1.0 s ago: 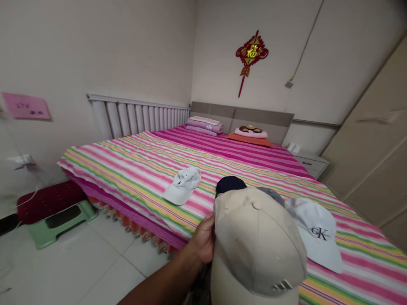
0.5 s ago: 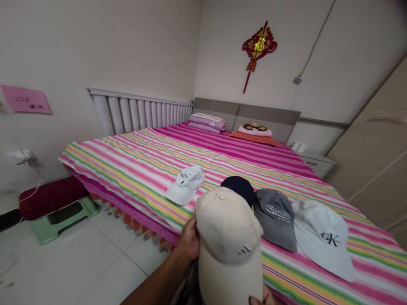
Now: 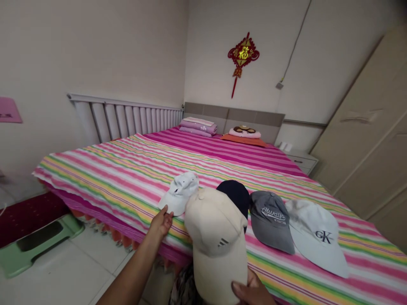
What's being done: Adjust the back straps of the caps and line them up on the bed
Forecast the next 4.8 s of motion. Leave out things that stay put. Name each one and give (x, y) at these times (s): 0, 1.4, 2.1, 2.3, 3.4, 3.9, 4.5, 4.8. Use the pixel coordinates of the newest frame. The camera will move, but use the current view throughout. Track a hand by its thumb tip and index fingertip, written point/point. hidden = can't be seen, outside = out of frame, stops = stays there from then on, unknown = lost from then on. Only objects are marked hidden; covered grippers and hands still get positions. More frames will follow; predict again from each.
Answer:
white cap with polo logo: (180, 191) (167, 195) (235, 282) (249, 288) outside outside outside outside
left hand: (168, 208)/(167, 210) (160, 231)/(159, 229) (196, 248)/(212, 245) (212, 253)/(229, 256) (246, 276)/(251, 269) (270, 287)/(265, 278) (269, 284)/(277, 266) (271, 288)/(274, 263)

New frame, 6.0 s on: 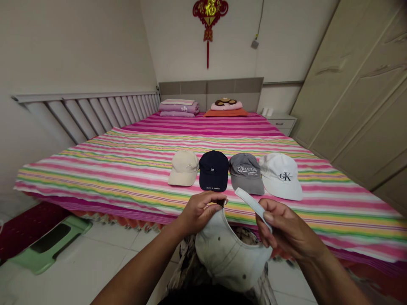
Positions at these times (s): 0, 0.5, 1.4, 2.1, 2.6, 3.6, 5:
white cap with polo logo: (230, 252) (230, 255) (233, 256) (235, 261) (235, 263) (233, 261) (233, 266)
left hand: (219, 207)/(225, 199) (223, 212)/(229, 203) (227, 215)/(233, 206) (236, 223)/(242, 212) (235, 224)/(238, 208) (234, 224)/(238, 205) (237, 222)/(235, 227)
right hand: (262, 212)/(262, 218) (248, 209)/(251, 220) (243, 212)/(247, 225) (243, 217)/(247, 227) (241, 216)/(244, 227) (242, 221)/(245, 229) (246, 224)/(249, 233)

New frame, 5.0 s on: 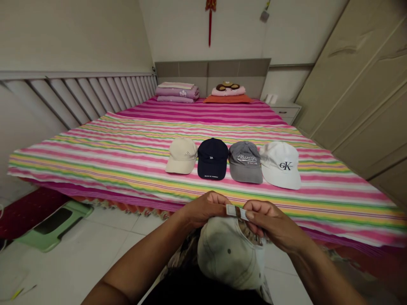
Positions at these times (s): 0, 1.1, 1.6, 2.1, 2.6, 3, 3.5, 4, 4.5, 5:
white cap with polo logo: (229, 252) (226, 251) (226, 252) (224, 255) (223, 254) (222, 251) (220, 237) (223, 233) (222, 222) (217, 206)
left hand: (234, 211)/(232, 215) (231, 209)/(227, 211) (221, 184)/(229, 208) (230, 210)/(228, 213) (227, 209)/(226, 212) (227, 201)/(225, 210) (214, 191)/(212, 196) (205, 186)/(213, 189) (192, 206)/(201, 210) (191, 190)/(203, 186)
right hand: (244, 213)/(247, 221) (239, 210)/(241, 213) (240, 198)/(242, 209) (241, 196)/(238, 209) (240, 196)/(238, 207) (239, 193)/(236, 205) (245, 195)/(238, 211) (241, 190)/(239, 194) (234, 181)/(232, 182) (248, 181)/(236, 184)

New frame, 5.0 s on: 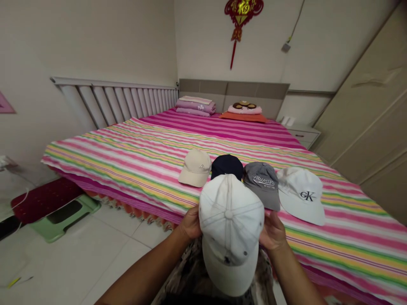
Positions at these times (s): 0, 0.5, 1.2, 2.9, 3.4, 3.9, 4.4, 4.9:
white cap with polo logo: (231, 229) (237, 228) (230, 229) (169, 163) stops
left hand: (207, 206)/(219, 204) (192, 196)/(218, 192) (202, 258)/(213, 251) (149, 168)/(149, 169) unknown

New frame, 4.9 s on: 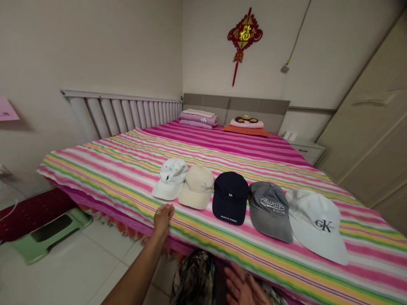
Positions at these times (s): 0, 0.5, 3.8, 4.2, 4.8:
beige cap with striped logo: (196, 186) (196, 186) (243, 183) (248, 188) (248, 188)
white cap with polo logo: (170, 178) (170, 178) (219, 183) (223, 186) (228, 190)
white CK cap: (316, 223) (316, 223) (287, 196) (270, 189) (276, 232)
gray cap with white lettering: (270, 209) (270, 209) (268, 195) (289, 222) (289, 222)
left hand: (171, 206)/(170, 206) (192, 259)/(194, 254) (219, 183)/(217, 178) unknown
right hand: (249, 274)/(235, 262) (243, 281)/(243, 278) (300, 193)/(302, 200) (287, 185)/(288, 189) (302, 237)/(299, 238)

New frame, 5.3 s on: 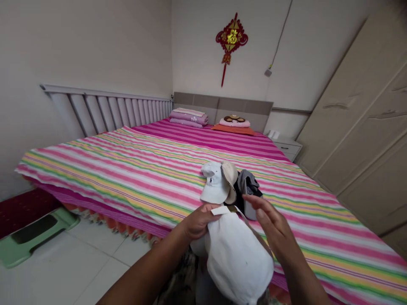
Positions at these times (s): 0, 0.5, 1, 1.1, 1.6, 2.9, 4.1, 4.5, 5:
white CK cap: (238, 254) (228, 267) (222, 275) (219, 270) (177, 224) (165, 173) stops
gray cap with white lettering: (250, 189) (250, 189) (250, 189) (250, 189) (250, 189) (250, 189) (251, 191) (246, 207) (235, 226)
left hand: (222, 216)/(230, 212) (228, 224)/(228, 226) (222, 222)/(222, 221) (215, 215)/(216, 215) (178, 184)/(177, 183) (169, 177)/(155, 172) (221, 219)/(227, 202) (229, 205)/(230, 195) (222, 205)/(230, 209)
right hand: (255, 210)/(248, 204) (232, 216)/(237, 228) (233, 216)/(239, 227) (238, 211)/(244, 221) (209, 203)/(204, 205) (211, 194)/(216, 194) (248, 211)/(254, 216) (256, 243)/(259, 246) (252, 252)/(255, 251)

